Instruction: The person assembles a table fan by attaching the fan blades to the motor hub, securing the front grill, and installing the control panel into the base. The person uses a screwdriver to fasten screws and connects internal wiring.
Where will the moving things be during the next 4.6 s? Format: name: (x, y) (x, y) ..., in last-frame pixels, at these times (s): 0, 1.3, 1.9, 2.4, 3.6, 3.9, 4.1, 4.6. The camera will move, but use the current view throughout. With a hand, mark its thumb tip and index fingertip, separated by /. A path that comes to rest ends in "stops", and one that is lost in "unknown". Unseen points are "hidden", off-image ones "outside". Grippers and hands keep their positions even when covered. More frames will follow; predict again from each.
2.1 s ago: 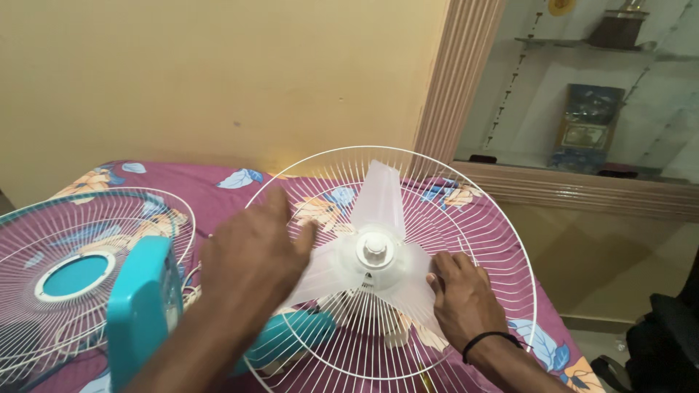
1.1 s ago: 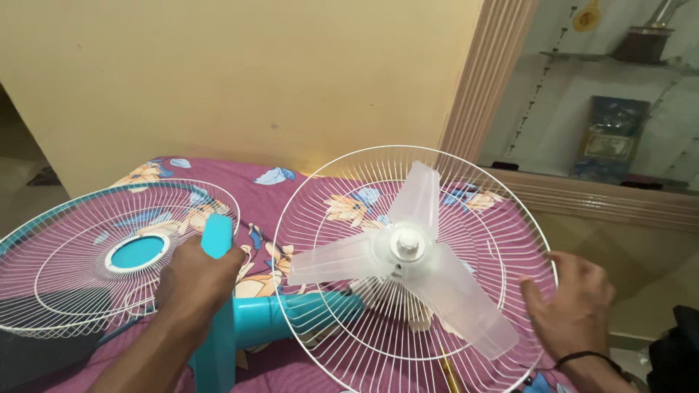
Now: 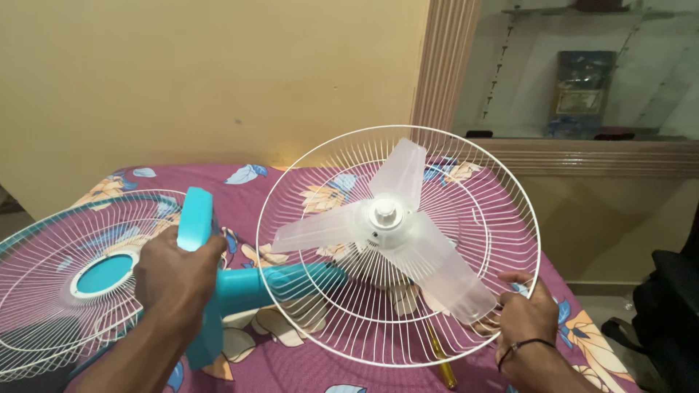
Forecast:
teal and white table fan: (355, 246) (364, 250) (368, 255) (365, 246) stops
left hand: (221, 243)/(208, 248) (236, 235)/(206, 248) (234, 254)/(175, 255) (305, 297)/(285, 268) (49, 361)/(52, 359) (52, 383)/(53, 377) (38, 372)/(41, 367) (54, 328)/(59, 325)
right hand: (500, 300)/(502, 275) (507, 312)/(505, 314) (514, 320)/(493, 327) (502, 374)/(565, 350) (173, 302)/(197, 247) (152, 327)/(148, 287) (187, 343)/(184, 307) (215, 325)/(219, 297)

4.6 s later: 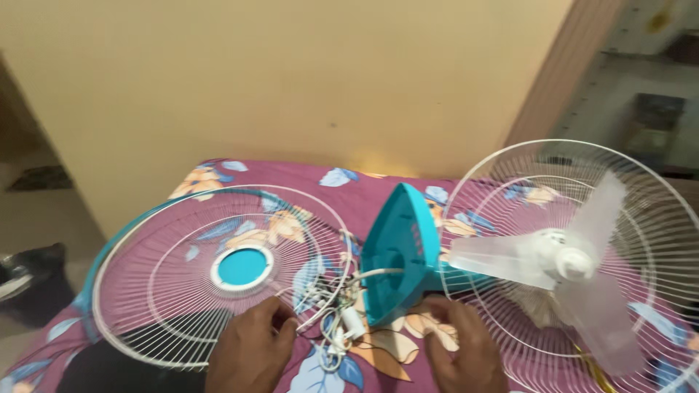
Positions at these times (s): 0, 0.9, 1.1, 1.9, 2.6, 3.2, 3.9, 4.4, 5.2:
teal and white table fan: (530, 267) (530, 267) (540, 275) (511, 265) (519, 259) (479, 228) (470, 228) (515, 237) (515, 242)
left hand: (297, 321)/(290, 319) (459, 223)/(427, 183) (455, 227)/(419, 234) (465, 246)/(441, 257) (477, 248)/(455, 252) (491, 235)/(462, 243) (491, 231)/(469, 237) (492, 225)/(478, 246) (474, 232)/(448, 236)
right hand: (434, 335)/(434, 307) outside outside (638, 354)/(631, 358) (641, 318)/(631, 314) (598, 228)/(588, 229) (581, 231)/(570, 241) (570, 304)/(569, 296) (525, 315)/(510, 288)

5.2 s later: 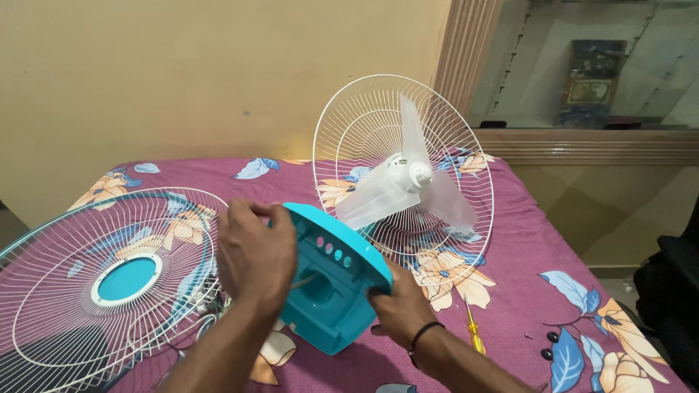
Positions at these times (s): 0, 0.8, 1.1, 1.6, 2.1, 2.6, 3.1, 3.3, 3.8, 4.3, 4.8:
teal and white table fan: (377, 213) (385, 213) (380, 211) (376, 210) (364, 198) (379, 210) (383, 209) (383, 208) (387, 212) (388, 220) (398, 220)
left hand: (282, 209)/(265, 217) (292, 240)/(286, 211) (280, 242)/(281, 216) (273, 242)/(268, 211) (314, 267)/(305, 243) (337, 276)/(334, 256) (317, 271)/(313, 243) (315, 270)/(311, 244) (318, 279)/(312, 257) (319, 274)/(314, 263) (322, 292)/(308, 274)
right hand: (369, 291)/(362, 264) (447, 308)/(436, 311) (423, 281)/(414, 300) (406, 272)/(398, 275) (428, 189)/(427, 195) (428, 229)/(421, 238) (419, 237)/(406, 248) (436, 247)/(421, 252) (466, 239)/(429, 255) (483, 245)/(442, 262) (485, 277)/(472, 265)

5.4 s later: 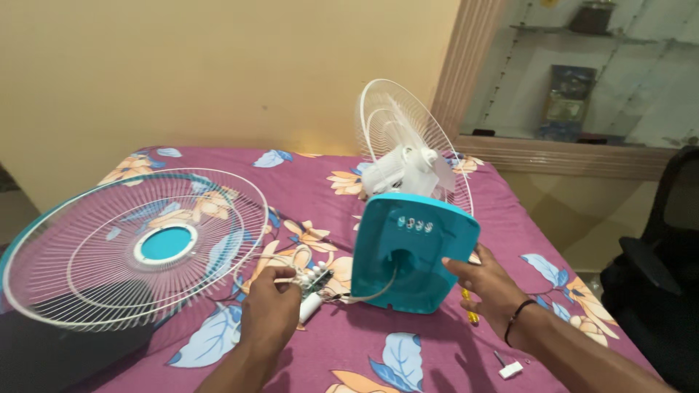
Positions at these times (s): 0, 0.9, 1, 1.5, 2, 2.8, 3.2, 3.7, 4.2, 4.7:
black switch panel with white buttons: (317, 279) (317, 279) (317, 279) (317, 279) (317, 279) (326, 284) (305, 290) (342, 222) (363, 244) (371, 262)
white power cord with plug: (286, 267) (286, 267) (286, 267) (286, 267) (286, 267) (278, 274) (273, 289) (312, 205) (315, 205) (306, 304)
left hand: (292, 288)/(288, 276) outside outside (264, 368)/(267, 352) (312, 302)/(296, 275) (329, 309)/(309, 278) (317, 312)/(288, 281) (343, 254)/(326, 220) (338, 272)/(341, 232) (302, 331)/(294, 264)
right hand: (445, 260)/(461, 245) (355, 352)/(357, 342) (354, 356)/(358, 346) (409, 349)/(407, 340) (411, 299)/(406, 295) (439, 289)/(433, 287) (425, 299)/(418, 297) (410, 249)/(404, 248) (387, 235)/(378, 231) (398, 251)/(392, 248)

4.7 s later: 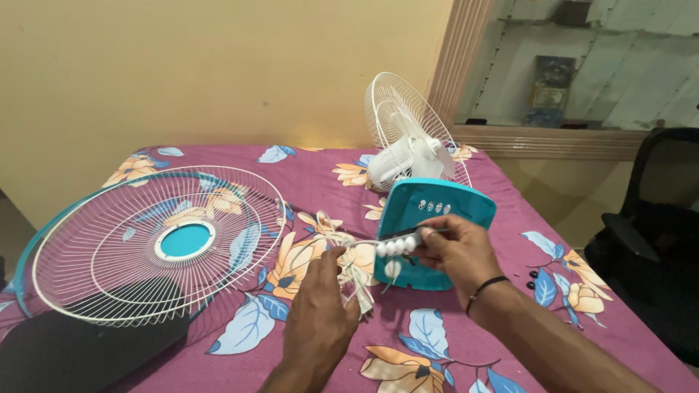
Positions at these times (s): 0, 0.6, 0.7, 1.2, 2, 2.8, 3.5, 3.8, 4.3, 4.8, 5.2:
black switch panel with white buttons: (401, 242) (440, 214) (450, 215) (478, 243) (464, 219) (473, 208) (455, 225) (445, 223) (441, 217) (436, 211) (436, 212)
white power cord with plug: (355, 278) (363, 293) (363, 293) (350, 251) (366, 291) (357, 308) stops
left hand: (355, 301)/(341, 245) (350, 235)/(341, 202) (360, 225)/(357, 194) (434, 241)/(428, 247) (419, 211)/(424, 241) (459, 190)/(448, 205) (435, 204)/(426, 191) (412, 191)/(410, 169) (426, 213)/(429, 166) stops
right hand: (426, 230)/(420, 228) (469, 201)/(462, 201) (478, 204)/(470, 205) (505, 234)/(499, 236) (493, 207)/(480, 202) (503, 215)/(489, 217) (485, 226)/(480, 227) (473, 225)/(468, 224) (466, 219)/(463, 218) stops

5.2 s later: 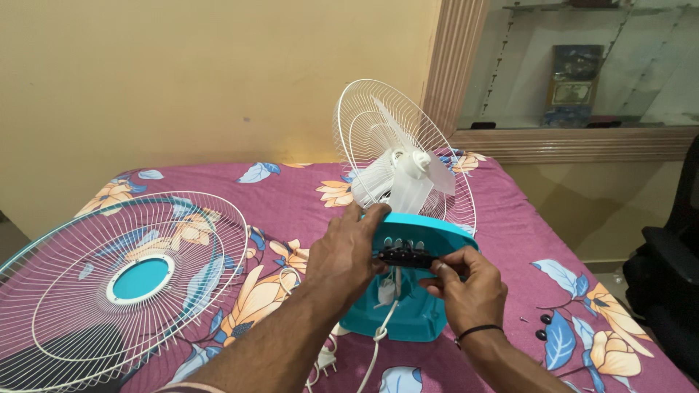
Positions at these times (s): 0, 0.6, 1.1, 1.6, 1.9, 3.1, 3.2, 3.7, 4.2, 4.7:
black switch panel with white buttons: (406, 258) (410, 264) (432, 256) (443, 272) (457, 304) (415, 259) (411, 260) (409, 255) (399, 255) (399, 254)
white power cord with plug: (325, 358) (325, 358) (325, 358) (304, 320) (306, 319) outside stops
left hand: (384, 270)/(387, 210) (370, 259)/(383, 203) (365, 263)/(360, 242) (413, 284)/(409, 276) (405, 279)/(398, 275) (344, 271)/(334, 247) (340, 247)/(328, 211) (389, 275)/(383, 210) (372, 251)/(365, 214) (369, 254)/(360, 217)
right hand: (438, 266)/(437, 266) (444, 267)/(441, 267) (476, 262)/(474, 262) (488, 283)/(479, 284) (499, 293)/(497, 297) (449, 267)/(448, 266) (445, 266)/(444, 268) (440, 267)/(440, 266) (428, 262)/(427, 262) (427, 261)/(428, 258)

